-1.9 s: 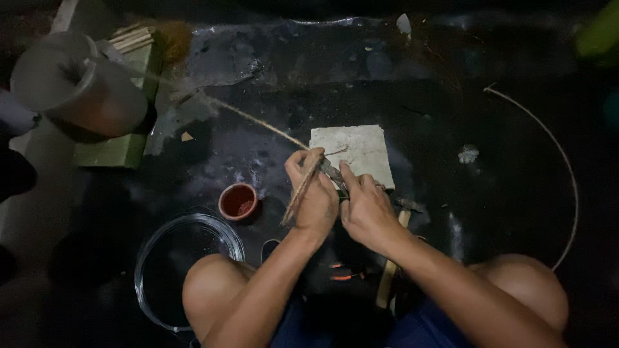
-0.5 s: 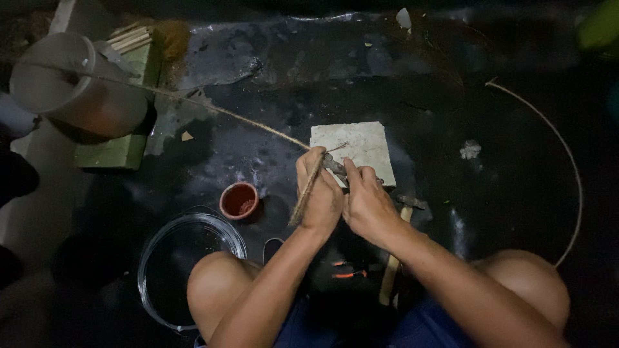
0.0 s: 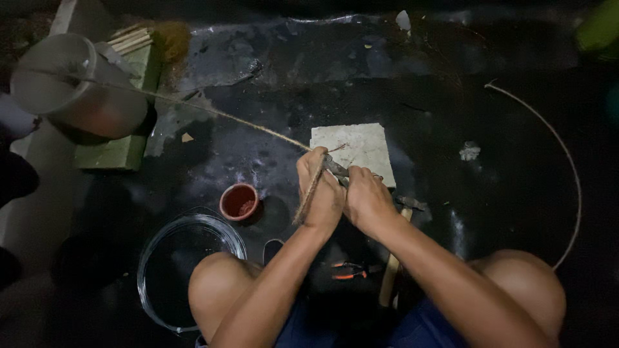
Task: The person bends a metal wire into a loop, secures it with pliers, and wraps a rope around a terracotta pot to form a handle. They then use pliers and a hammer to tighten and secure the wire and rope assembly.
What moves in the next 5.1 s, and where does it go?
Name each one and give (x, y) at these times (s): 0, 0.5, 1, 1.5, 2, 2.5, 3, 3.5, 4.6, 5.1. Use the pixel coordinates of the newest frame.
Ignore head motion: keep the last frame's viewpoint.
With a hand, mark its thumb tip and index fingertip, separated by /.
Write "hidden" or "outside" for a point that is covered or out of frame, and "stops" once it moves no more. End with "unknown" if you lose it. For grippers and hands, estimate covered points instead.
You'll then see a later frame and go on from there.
rope-wrapped wire with loop: (295, 142) (295, 145) (293, 148) (292, 147) (290, 149) (292, 121) (363, 161) (362, 156) (367, 167) (369, 171)
gray slip-joint pliers: (339, 171) (339, 166) (338, 166) (336, 165) (335, 167) (375, 150) (387, 141) (410, 133) (398, 130) (387, 133)
left hand: (324, 167)/(324, 148) (322, 169)/(322, 151) (317, 171)/(317, 152) (316, 167)/(318, 151) (316, 171)/(317, 151) (317, 166)/(309, 123) (350, 191)/(352, 157) (325, 170)/(336, 167) (351, 189)/(350, 184) (363, 200)/(365, 197)
right hand: (340, 190)/(352, 173) (346, 184)/(352, 150) (343, 186)/(344, 144) (347, 172)/(341, 150) (343, 172)/(340, 157) (365, 155)/(359, 144) (367, 138)/(356, 139) (381, 132)/(380, 128) (370, 141)/(372, 124) (366, 146)/(362, 131)

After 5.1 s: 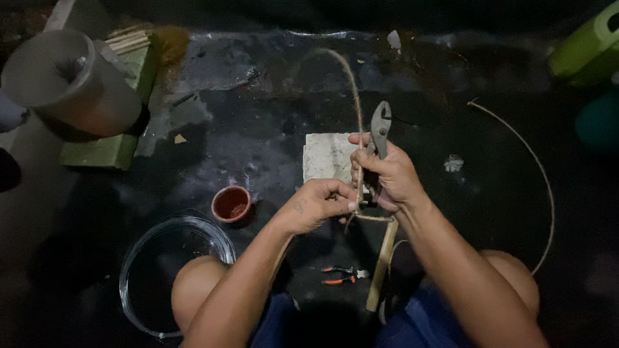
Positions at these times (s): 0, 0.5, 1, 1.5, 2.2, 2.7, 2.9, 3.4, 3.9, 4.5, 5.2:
rope-wrapped wire with loop: (360, 177) (361, 180) (316, 145) (296, 124) (357, 150) (362, 151) (350, 133) (348, 142) (340, 135) (340, 136) (345, 129)
gray slip-joint pliers: (379, 139) (374, 141) (374, 160) (357, 188) (349, 245) stops
wooden-handled hammer: (387, 247) (387, 247) (387, 247) (387, 247) (387, 247) (387, 247) (387, 247) (387, 247) (385, 257) (396, 253) (384, 212)
left hand: (353, 205)/(356, 202) (362, 210)/(363, 211) (308, 160)/(311, 141) (298, 136)/(295, 124) (342, 191)/(350, 181) (330, 179)/(341, 162) (331, 160)/(339, 145) (326, 134)/(334, 128) (308, 126)/(318, 124) (315, 135)/(322, 130) (318, 121)/(325, 122)
right hand: (358, 153)/(354, 139) (354, 155)/(348, 145) (358, 163)/(361, 161) (344, 185)/(356, 173) (379, 154)/(373, 155) (351, 125)/(348, 124) (347, 141)/(342, 135) (344, 155)/(338, 144) (383, 210)/(397, 217) (387, 213)/(403, 218) (374, 204)/(382, 198)

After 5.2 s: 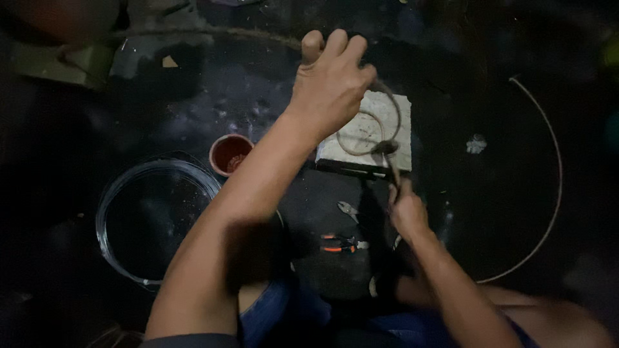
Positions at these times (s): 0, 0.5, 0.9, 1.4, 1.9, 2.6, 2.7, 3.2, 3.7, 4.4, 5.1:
rope-wrapped wire with loop: (387, 92) (393, 90) (392, 90) (392, 86) (375, 90) (369, 96) (370, 96) (364, 93) (370, 104) (395, 90) (363, 108)
wooden-handled hammer: (399, 189) (397, 187) (398, 185) (399, 184) (412, 193) (410, 192) (412, 190) (428, 194) (416, 224) (453, 295) (453, 295)
left hand: (357, 75)/(365, 78) (364, 75)/(374, 74) (367, 77)/(372, 78) (368, 72)/(374, 74) (345, 78)/(347, 76) (341, 84)/(338, 78) (343, 84)/(337, 79) (341, 87)/(337, 79) (320, 83)/(344, 80) (412, 139)/(420, 132) (378, 130)/(380, 144)
right hand: (388, 177)/(396, 171) (385, 174)/(394, 174) (384, 172)/(396, 173) (388, 171)/(395, 167) (401, 167)/(405, 171) (392, 167)/(400, 169) (396, 165)/(402, 165) (418, 164)/(428, 164) (413, 144)/(414, 149) (437, 139)/(431, 137) (380, 186)/(394, 173)

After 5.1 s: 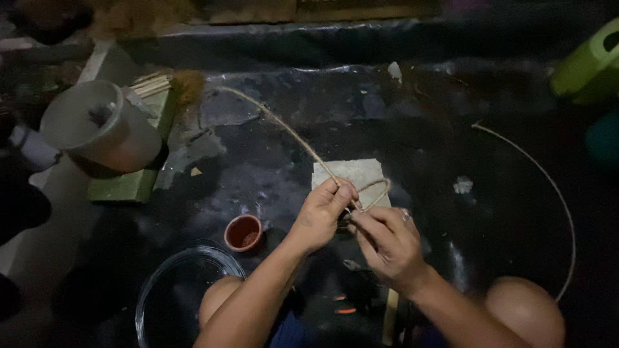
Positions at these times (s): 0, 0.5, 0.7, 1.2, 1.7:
rope-wrapped wire with loop: (329, 172) (317, 177) (321, 179) (325, 181) (353, 181)
left hand: (347, 186)/(355, 197) (335, 188)/(340, 193) (340, 192)/(342, 195) (348, 200)/(348, 192) (360, 210)/(361, 181)
right hand: (358, 231)/(362, 217) (367, 218)/(362, 213) (366, 221)/(367, 214) (365, 227)/(366, 220) (366, 229)/(366, 225)

